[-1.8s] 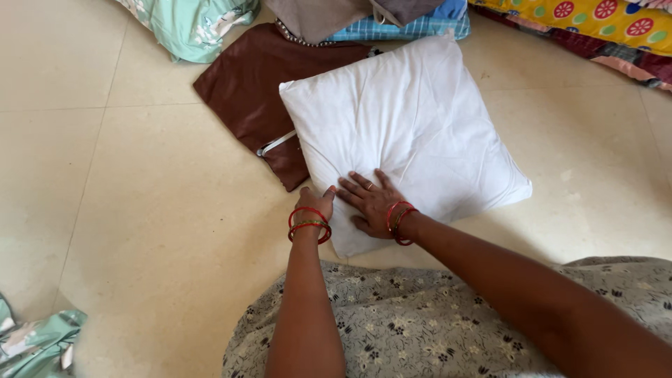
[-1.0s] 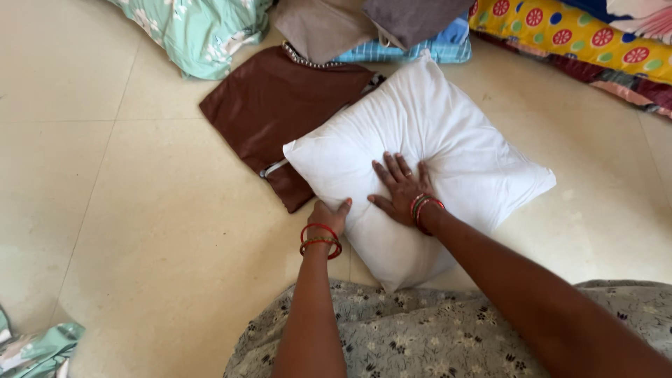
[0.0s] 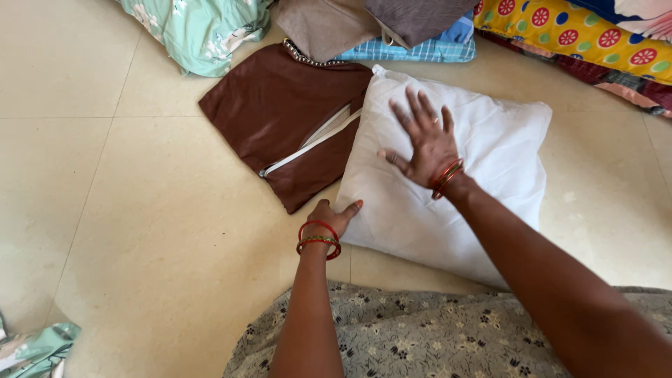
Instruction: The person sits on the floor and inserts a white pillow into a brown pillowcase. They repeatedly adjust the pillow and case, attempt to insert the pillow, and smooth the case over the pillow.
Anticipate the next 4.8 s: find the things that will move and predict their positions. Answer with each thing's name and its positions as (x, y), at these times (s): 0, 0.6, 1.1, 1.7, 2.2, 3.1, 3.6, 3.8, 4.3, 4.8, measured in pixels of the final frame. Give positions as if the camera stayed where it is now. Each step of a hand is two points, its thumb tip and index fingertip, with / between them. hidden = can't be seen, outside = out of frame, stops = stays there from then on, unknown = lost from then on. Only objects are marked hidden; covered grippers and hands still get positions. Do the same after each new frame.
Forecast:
white pillow: (446, 173) (452, 185) (452, 191) (444, 191) (435, 201) (447, 211) (459, 201) (466, 195) (480, 186) (551, 195)
brown pillowcase with floral front: (289, 118) (289, 118) (289, 118) (289, 118) (289, 118) (289, 118) (289, 120) (290, 123) (279, 187) (283, 181)
left hand: (362, 204)/(330, 211) (374, 211)/(342, 233) (377, 222)/(340, 222) (359, 209)/(334, 228) (366, 200)/(337, 205) (352, 185)/(342, 195) (353, 195)/(305, 177) (351, 200)/(306, 177) (353, 212)/(326, 186) (338, 204)/(336, 183)
right hand: (383, 160)/(396, 111) (384, 190)/(397, 154) (402, 126)/(435, 99) (382, 152)/(388, 128) (441, 134)/(473, 119) (381, 212)/(390, 150) (417, 182)/(416, 143) (435, 168)/(436, 129) (453, 157)/(454, 113) (520, 150)/(521, 113)

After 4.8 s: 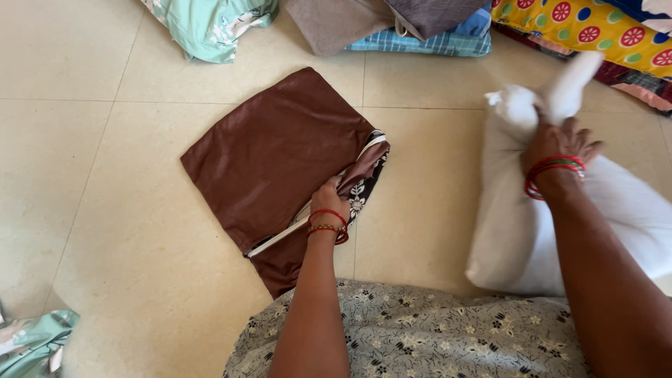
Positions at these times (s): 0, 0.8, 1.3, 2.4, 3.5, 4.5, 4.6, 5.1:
brown pillowcase with floral front: (289, 173) (293, 173) (313, 169) (337, 177) (364, 166) (366, 179) stops
left hand: (342, 198)/(341, 176) (358, 199)/(365, 183) (359, 202)/(343, 183) (247, 140)/(245, 129) (335, 195)/(320, 184) (332, 173)/(312, 155) (328, 175)/(306, 154) (325, 177)/(303, 158)
right hand: (531, 147)/(534, 109) (386, 187)/(388, 184) (438, 155)/(437, 152) (431, 108)/(415, 97) (404, 190)/(410, 176) (397, 174)/(415, 143) (380, 164)/(398, 136) (375, 133)/(386, 105)

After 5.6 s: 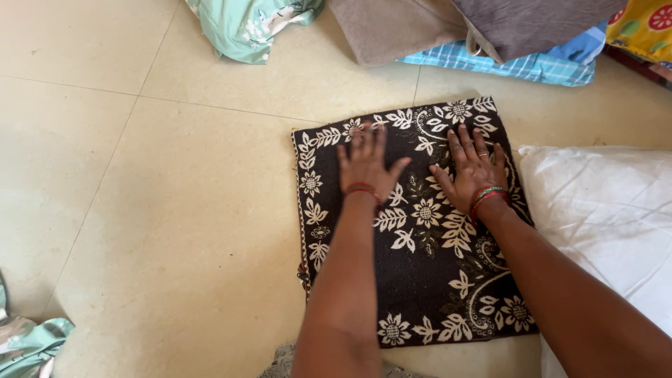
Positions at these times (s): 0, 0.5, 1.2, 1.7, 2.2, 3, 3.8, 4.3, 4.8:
brown pillowcase with floral front: (410, 220) (404, 216) (412, 217) (414, 206) (405, 206) (400, 204) stops
left hand: (402, 154)/(378, 124) (340, 156)/(306, 129) (344, 155)/(312, 127) (355, 147)/(325, 116) (356, 213)/(325, 185) (386, 222)/(357, 192) (385, 219)/(357, 187) (471, 267)/(454, 224) (351, 272)/(307, 249)
right hand: (434, 167)/(454, 129) (419, 158)/(442, 127) (450, 128)/(473, 93) (403, 213)/(409, 170) (413, 200)/(406, 168) (433, 197)/(443, 159) (476, 252)/(496, 209) (472, 253)/(492, 212) (469, 250)/(490, 209)

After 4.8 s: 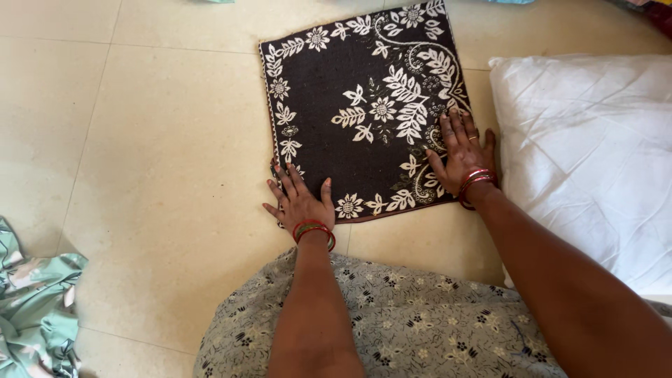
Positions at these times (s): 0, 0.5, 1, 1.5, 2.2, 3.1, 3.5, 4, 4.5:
white pillow: (593, 168) (593, 168) (593, 168) (593, 168) (593, 168) (648, 144) (483, 173) (488, 170) (481, 171)
brown pillowcase with floral front: (365, 116) (365, 116) (381, 111) (345, 58) (346, 131) (292, 126) stops
left hand: (329, 178)/(289, 164) (299, 185)/(277, 187) (318, 148)/(312, 156) (269, 135)/(283, 162) (282, 139)/(231, 118) (328, 170)/(297, 135) (317, 126)/(276, 104) (421, 150)/(413, 112) (419, 151)/(404, 115)
right hand: (430, 151)/(447, 114) (430, 145)/(447, 108) (333, 193)/(328, 150) outside/(423, 8) (461, 178)/(474, 171) (548, 119)/(552, 78) (448, 109)/(499, 17) (426, 133)/(434, 94) (406, 122)/(408, 88)

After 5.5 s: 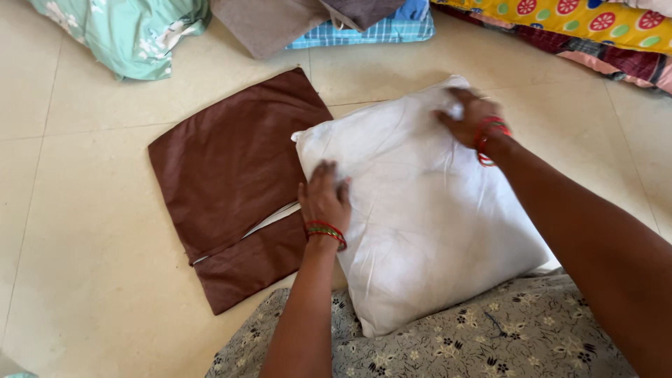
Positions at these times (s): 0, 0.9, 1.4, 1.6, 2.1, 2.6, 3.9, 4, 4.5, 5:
white pillow: (425, 205) (405, 210) (403, 211) (402, 209) (381, 196) (372, 187) (376, 184) (383, 181) (371, 183) (373, 181)
left hand: (347, 179)/(333, 159) (311, 189)/(306, 201) (304, 196)/(301, 206) (307, 188)/(307, 198) (320, 206)/(301, 208) (310, 206)/(294, 205) (314, 179)/(294, 149) (351, 189)/(320, 156) (358, 197)/(325, 165) (360, 198)/(329, 164)
right hand: (434, 119)/(451, 95) (433, 124)/(438, 123) (424, 124)/(461, 102) (440, 116)/(454, 118) (435, 165)/(456, 158) (433, 171)/(447, 149) (357, 192)/(357, 151) (361, 189)/(364, 152) (363, 133)/(369, 106) (381, 110)/(389, 89)

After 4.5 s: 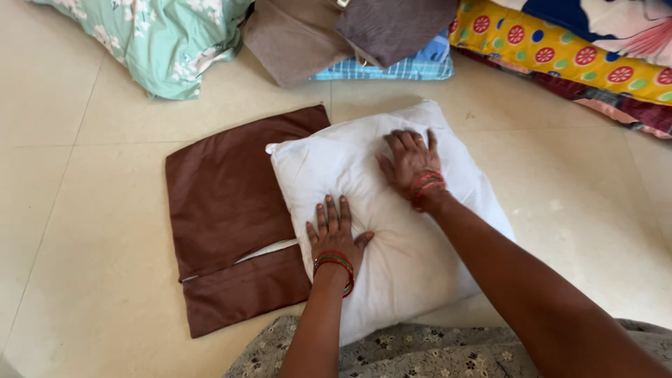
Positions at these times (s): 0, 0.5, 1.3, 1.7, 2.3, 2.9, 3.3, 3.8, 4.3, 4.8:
white pillow: (386, 218) (389, 217) (393, 216) (392, 212) (387, 213) (394, 230) (399, 231) (400, 230) (402, 228) (444, 191)
brown pillowcase with floral front: (242, 218) (242, 218) (242, 218) (242, 218) (242, 218) (242, 218) (242, 218) (242, 218) (242, 218) (265, 215)
left hand: (371, 230)/(341, 195) (374, 230)/(344, 195) (371, 230)/(340, 193) (369, 230)/(340, 192) (347, 221)/(298, 198) (334, 210)/(296, 203) (373, 218)/(328, 192) (365, 234)/(347, 181) (366, 225)/(352, 182) (333, 272)/(323, 251)
right hand: (380, 167)/(387, 140) (399, 145)/(407, 125) (374, 225)/(376, 185) (373, 244)/(370, 205) (420, 182)/(460, 147) (445, 163)/(450, 176) (369, 191)/(404, 145) (353, 213)/(377, 165) (371, 203)/(378, 182) (421, 171)/(424, 152)

